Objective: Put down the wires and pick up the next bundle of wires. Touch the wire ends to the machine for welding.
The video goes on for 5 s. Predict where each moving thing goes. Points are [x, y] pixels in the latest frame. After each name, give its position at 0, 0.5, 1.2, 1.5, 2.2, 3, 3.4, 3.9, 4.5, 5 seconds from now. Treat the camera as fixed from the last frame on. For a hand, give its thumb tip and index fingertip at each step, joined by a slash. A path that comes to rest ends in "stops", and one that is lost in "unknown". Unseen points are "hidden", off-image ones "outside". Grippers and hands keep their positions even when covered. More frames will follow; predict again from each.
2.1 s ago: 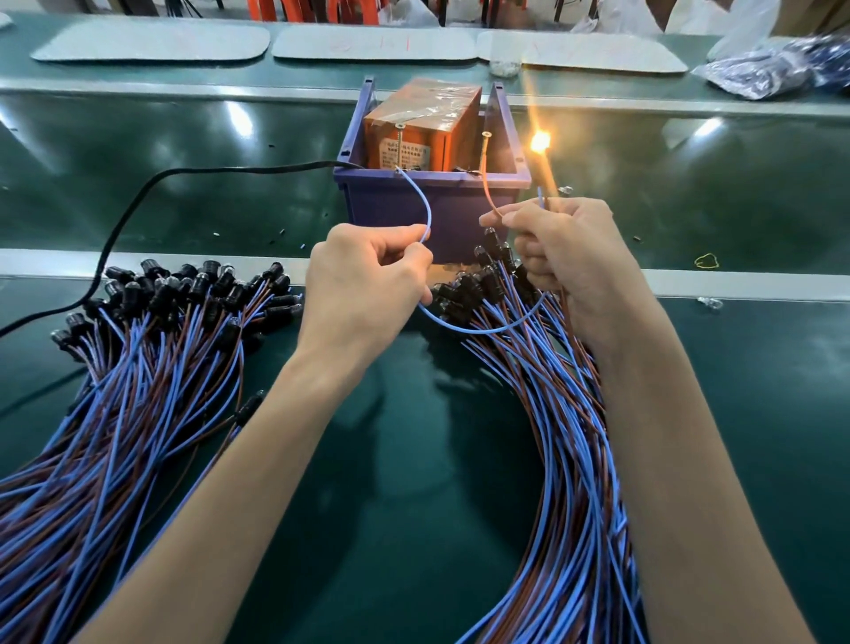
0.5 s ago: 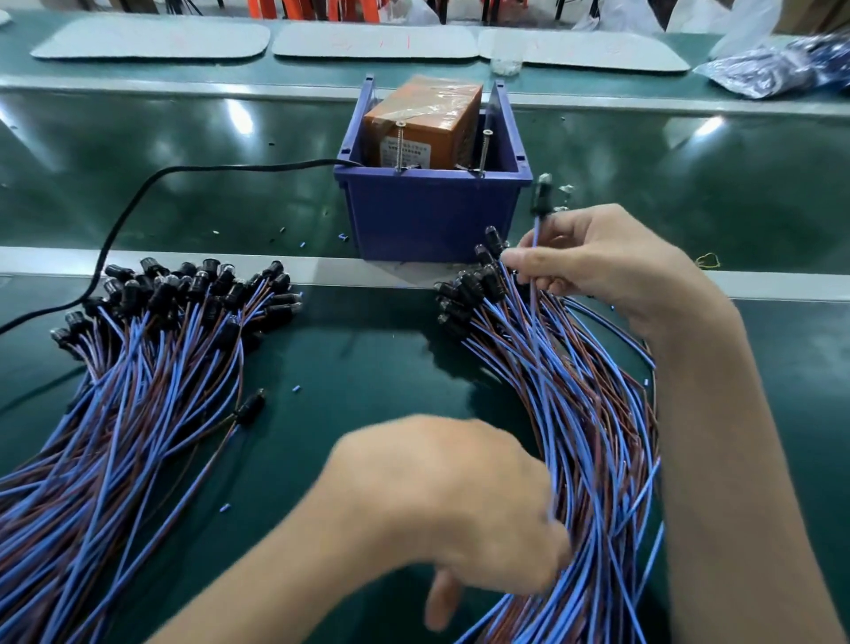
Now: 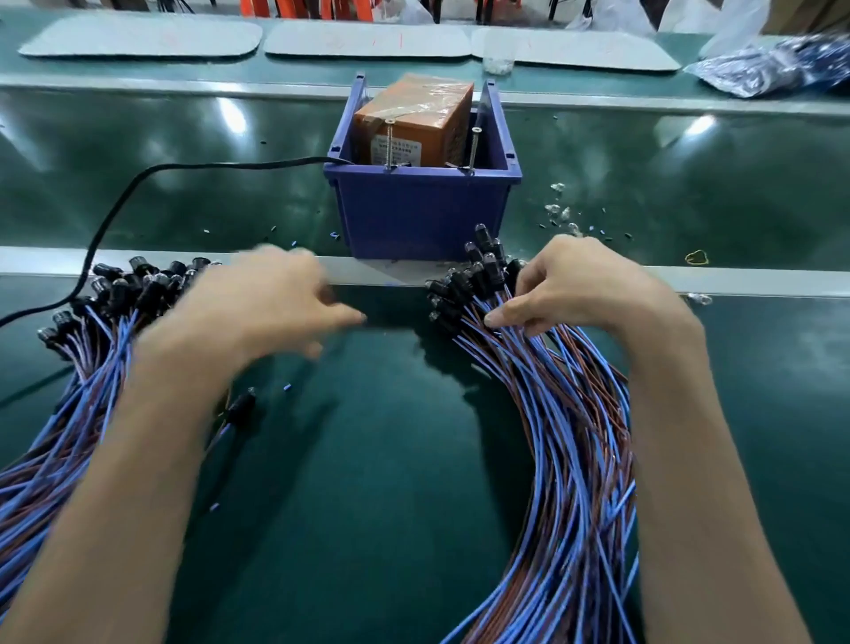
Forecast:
small bulb with blue and brown wires: hidden [265, 295] [284, 246] [442, 192] [460, 215] [529, 299] [513, 335] [494, 340] [521, 297] [517, 291]
left hand: [364, 315]/[328, 324] [271, 312]/[276, 290] [284, 247]/[288, 240] [460, 200]/[477, 183] [408, 221]/[460, 244] [427, 200]/[422, 200] [455, 226]/[448, 233] [441, 225]/[440, 236] [377, 207]/[379, 220] [364, 217]/[375, 227]
right hand: [478, 319]/[526, 328] [468, 244]/[509, 289] [420, 238]/[449, 285] [389, 275]/[385, 269] [556, 110]/[533, 119] [548, 113]/[534, 148] [502, 133]/[452, 188] [444, 200]/[445, 220] [521, 191]/[515, 192] [528, 211]/[508, 200]

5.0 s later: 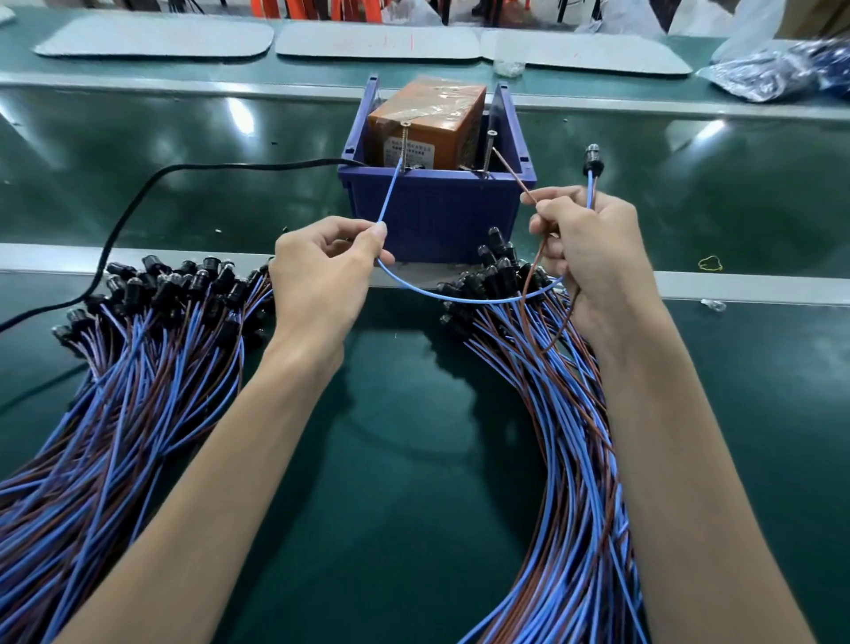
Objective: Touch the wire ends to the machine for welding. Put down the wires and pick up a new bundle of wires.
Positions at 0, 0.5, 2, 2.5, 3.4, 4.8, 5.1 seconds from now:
small bulb with blue and brown wires: [531, 296] [532, 299] [527, 314] [528, 328] [486, 314] hidden hidden
left hand: [379, 220]/[390, 230] [389, 220]/[396, 229] [406, 226]/[416, 238] [419, 228]/[429, 237] [370, 259]/[311, 169] unknown
right hand: [543, 216]/[523, 204] [533, 216]/[511, 205] [526, 214]/[504, 210] [521, 214]/[500, 212] [594, 120]/[503, 210] unknown

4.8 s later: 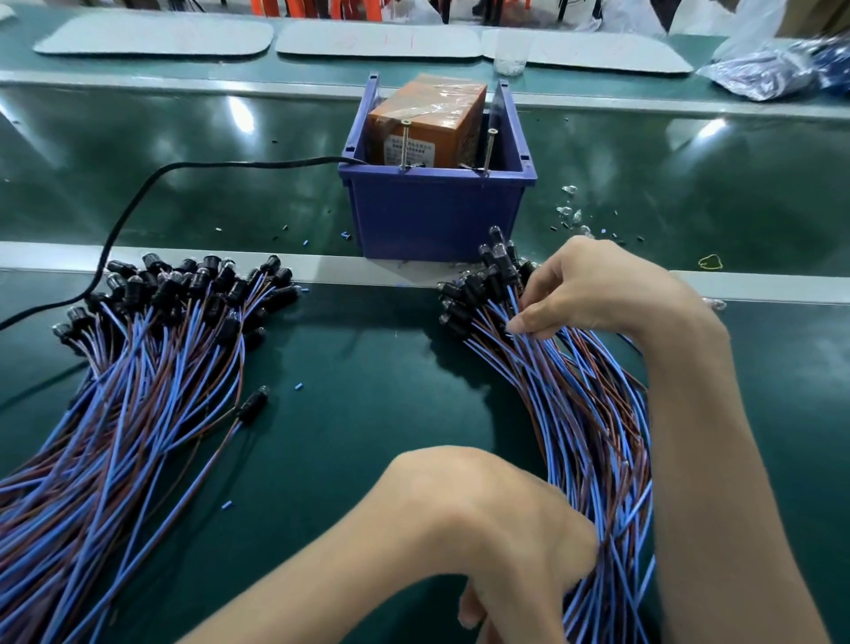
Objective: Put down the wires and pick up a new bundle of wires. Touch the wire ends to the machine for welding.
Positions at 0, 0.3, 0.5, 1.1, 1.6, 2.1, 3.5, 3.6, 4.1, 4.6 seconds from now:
small bulb with blue and brown wires: [181, 502] [181, 502] [181, 502] [182, 502] [350, 407] [459, 237] [540, 340] [531, 355] [517, 364] [505, 345]

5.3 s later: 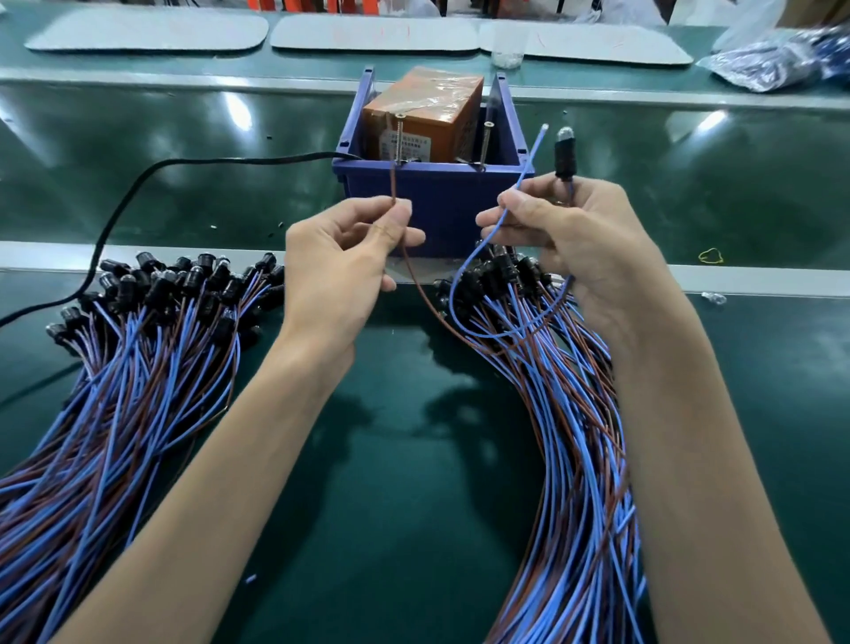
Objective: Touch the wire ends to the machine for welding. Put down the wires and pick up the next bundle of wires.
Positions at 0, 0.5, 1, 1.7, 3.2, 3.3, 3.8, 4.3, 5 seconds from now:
small bulb with blue and brown wires: [515, 332] [518, 312] [529, 309] [534, 311] [537, 312] [538, 311] [539, 311] [500, 344] [499, 308]
left hand: [407, 203]/[408, 203] [360, 217]/[359, 179] [362, 206]/[368, 190] [371, 221]/[378, 187] [359, 223]/[370, 190] [360, 222]/[365, 189] [365, 225]/[373, 189] [457, 224]/[465, 215] [457, 278]/[444, 254]
right hand: [502, 192]/[507, 196] [547, 203]/[522, 182] [550, 198]/[526, 181] [551, 201]/[524, 184] [550, 201]/[524, 186] [551, 199]/[527, 185] [552, 195]/[528, 183] [495, 167]/[456, 200] [589, 106]/[558, 181]

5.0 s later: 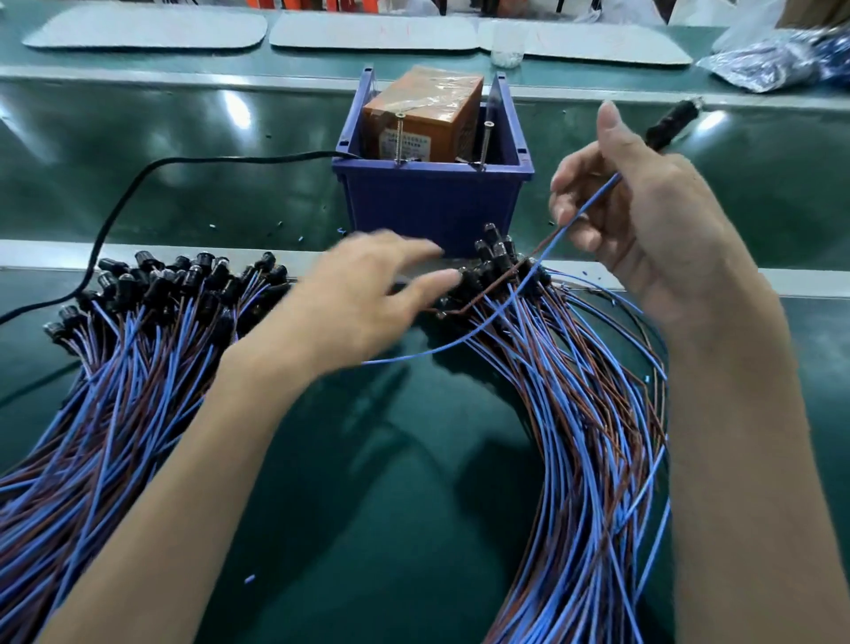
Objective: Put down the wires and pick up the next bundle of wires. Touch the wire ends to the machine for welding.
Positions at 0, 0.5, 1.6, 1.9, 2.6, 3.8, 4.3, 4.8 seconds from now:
small bulb with blue and brown wires: [498, 308] [584, 358] hidden hidden hidden hidden hidden hidden
small bulb with blue and brown wires: hidden hidden hidden [426, 208] [491, 214] [532, 349] [556, 283] [565, 272]
left hand: [456, 277]/[444, 253] [592, 415]/[526, 438] [259, 287]/[241, 272] [449, 230]/[431, 214] [462, 213]/[484, 234] [464, 227]/[468, 230] [369, 198]/[374, 191] [348, 203]/[333, 177]
right hand: [589, 106]/[558, 180] [559, 183]/[544, 192] [498, 237]/[529, 273] [406, 300]/[399, 281] [599, 101]/[581, 129] [483, 201]/[492, 209] [544, 175]/[532, 168] [561, 192]/[556, 173]

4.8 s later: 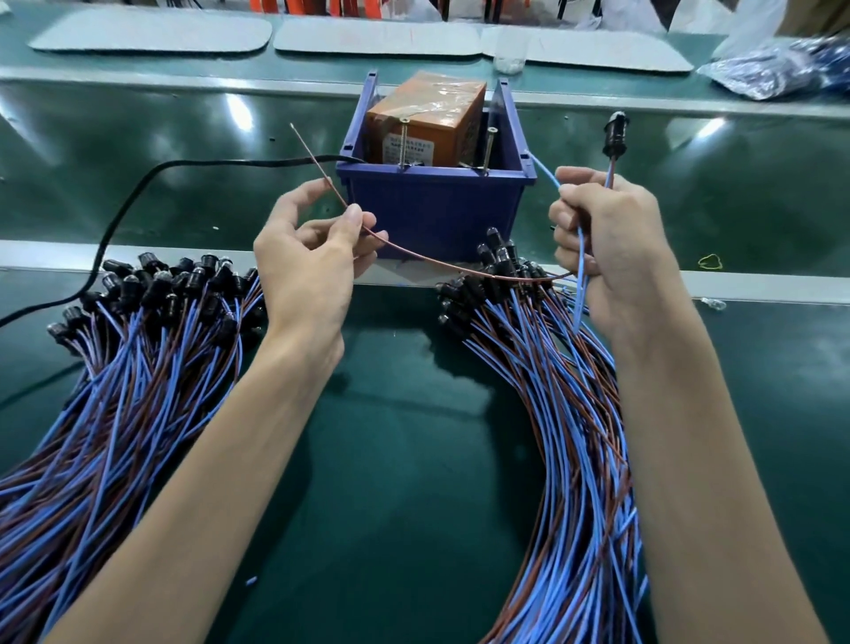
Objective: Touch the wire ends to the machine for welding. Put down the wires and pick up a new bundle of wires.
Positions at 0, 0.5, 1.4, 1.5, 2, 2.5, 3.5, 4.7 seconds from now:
small bulb with blue and brown wires: [568, 277] [558, 286] [533, 304] [534, 305] [553, 296] [562, 293] [565, 299] [555, 411]
left hand: [353, 207]/[338, 182] [363, 221]/[370, 200] [378, 227]/[388, 203] [379, 229]/[390, 203] [394, 230]/[411, 206] [397, 231]/[412, 211] [415, 232]/[419, 207] [514, 555]/[493, 552]
right hand: [564, 198]/[560, 179] [549, 193]/[531, 182] [538, 209]/[521, 181] [535, 208]/[520, 183] [538, 198]/[523, 186] [543, 199]/[525, 186] [570, 179]/[553, 164] [508, 296]/[527, 311]

